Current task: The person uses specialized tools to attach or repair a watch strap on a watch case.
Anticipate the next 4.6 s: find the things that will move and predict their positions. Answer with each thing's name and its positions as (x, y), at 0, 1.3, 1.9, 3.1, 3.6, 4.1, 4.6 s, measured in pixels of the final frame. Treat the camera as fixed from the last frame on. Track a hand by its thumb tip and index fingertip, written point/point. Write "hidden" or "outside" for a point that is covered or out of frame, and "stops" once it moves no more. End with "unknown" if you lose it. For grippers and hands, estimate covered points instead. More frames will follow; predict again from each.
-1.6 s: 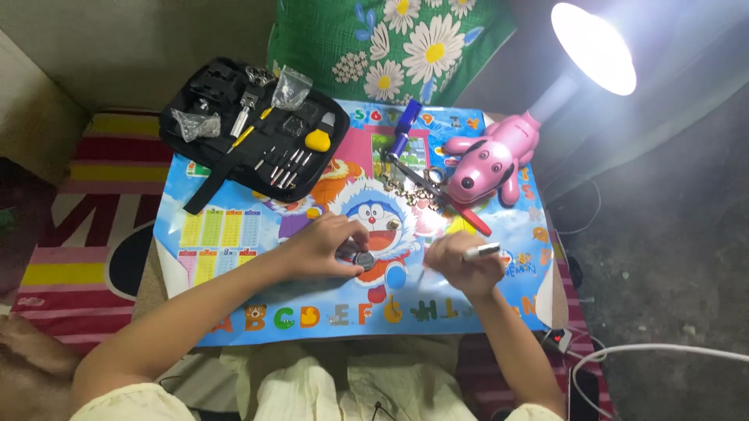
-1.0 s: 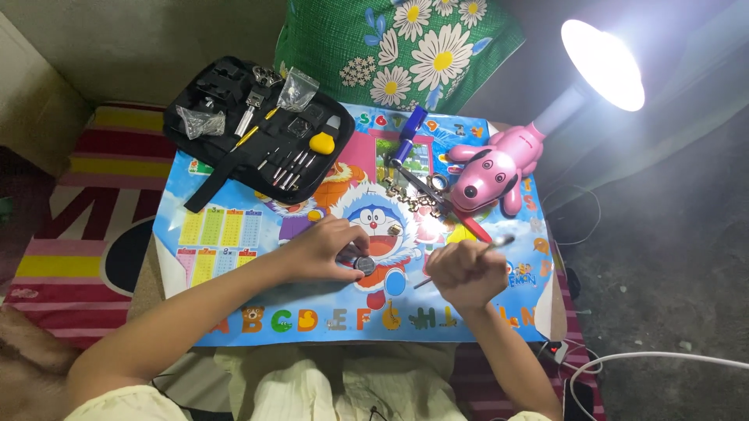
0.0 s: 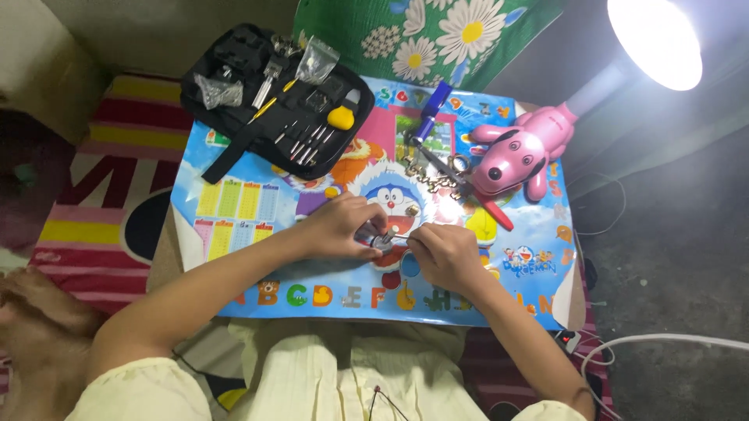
left hand: (385, 257)/(382, 230) (379, 250)/(388, 212) (375, 237)/(383, 200) (376, 245)/(379, 219) (376, 245)/(376, 220) (379, 245)/(369, 227) (376, 242)/(377, 211)
right hand: (412, 234)/(414, 243) (409, 231)/(413, 240) (400, 227)/(406, 223) stops

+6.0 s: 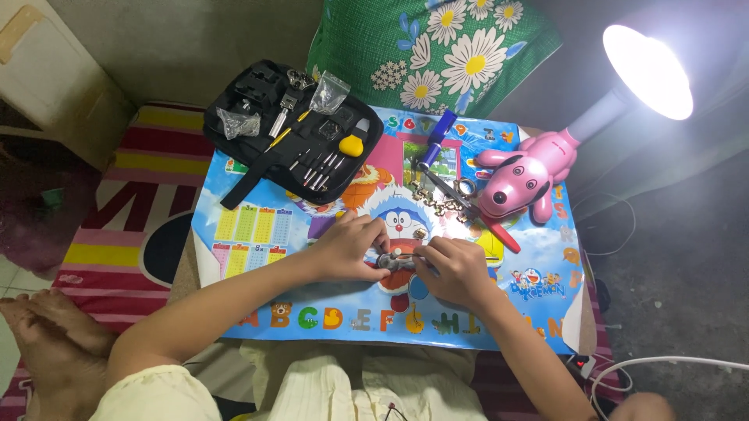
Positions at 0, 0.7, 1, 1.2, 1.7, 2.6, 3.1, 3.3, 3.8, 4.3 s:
small watchmaker's hammer with white tip: (413, 258) (413, 261) (414, 258) (442, 242) (324, 341) (456, 206) (405, 259) stops
right hand: (410, 255)/(417, 252) (409, 257)/(413, 255) (415, 250)/(418, 245) (439, 238)/(446, 213) (302, 322)/(265, 332) (457, 208)/(457, 207) (408, 258)/(398, 254) stops

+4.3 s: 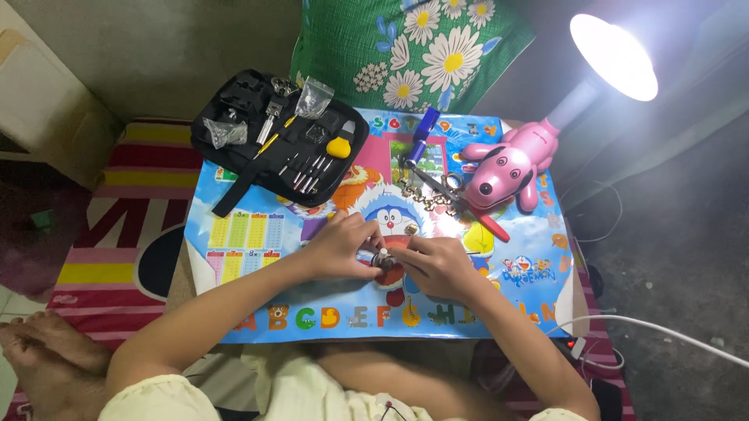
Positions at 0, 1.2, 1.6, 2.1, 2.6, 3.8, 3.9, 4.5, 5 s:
left hand: (380, 272)/(371, 248) (379, 273)/(372, 250) (379, 268)/(374, 241) (380, 268)/(376, 244) (379, 266)/(376, 245) (381, 267)/(358, 260) stops

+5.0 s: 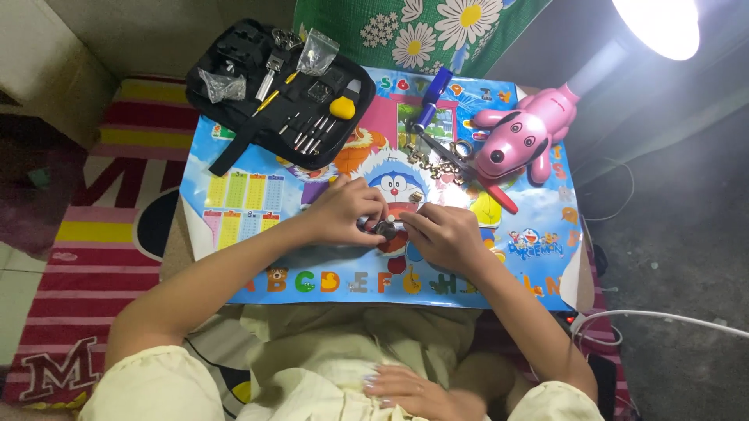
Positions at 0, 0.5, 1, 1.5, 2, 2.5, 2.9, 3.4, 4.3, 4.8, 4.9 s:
left hand: (382, 240)/(364, 230) (381, 240)/(363, 230) (382, 241)/(363, 230) (382, 238)/(366, 227) (382, 240)/(368, 226) (383, 244)/(375, 228) (384, 247)/(395, 214) (389, 256)/(397, 201) (389, 250)/(395, 200) (388, 245)/(397, 202) (387, 243)/(398, 202)

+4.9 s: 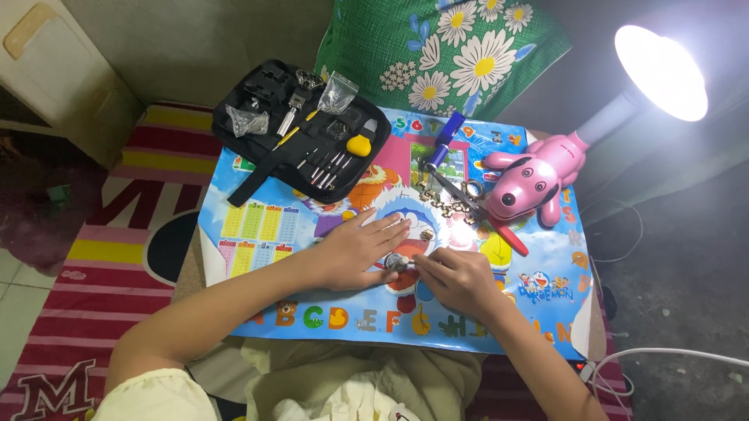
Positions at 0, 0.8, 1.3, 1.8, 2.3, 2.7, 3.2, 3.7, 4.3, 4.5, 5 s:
left hand: (396, 276)/(408, 235) (395, 274)/(414, 245) (395, 277)/(411, 247) (394, 279)/(405, 250) stops

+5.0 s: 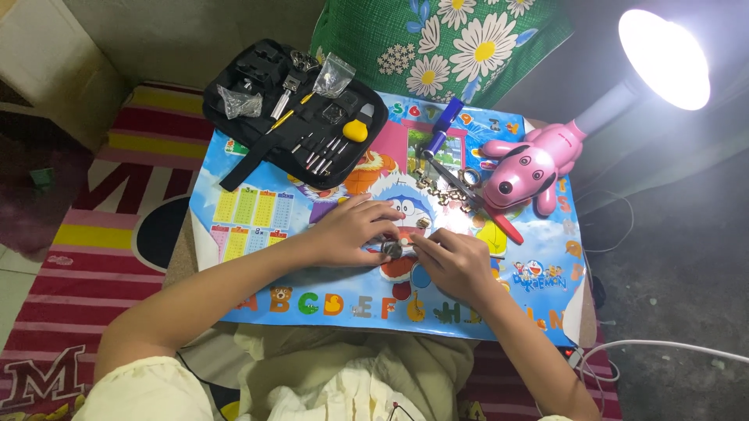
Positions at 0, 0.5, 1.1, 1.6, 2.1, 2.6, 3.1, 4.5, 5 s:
small watchmaker's hammer with white tip: (417, 249) (416, 248) (416, 249) (425, 247) (427, 248) (425, 247) (437, 233) (417, 249) (429, 240)
left hand: (389, 261)/(398, 238) (389, 261)/(397, 237) (389, 261)/(393, 236) (387, 262)/(387, 240) (390, 261)/(385, 242) (393, 247)/(394, 223) (389, 276)/(391, 242) (396, 260)/(384, 232) (399, 261)/(392, 225)
right hand: (417, 242)/(417, 237) (414, 241)/(421, 239) (414, 243)/(421, 241) (426, 241)/(422, 234) (425, 241)/(423, 234) (424, 242)/(421, 236) (439, 231)/(427, 220) (417, 238)/(409, 237) (415, 239)/(411, 235)

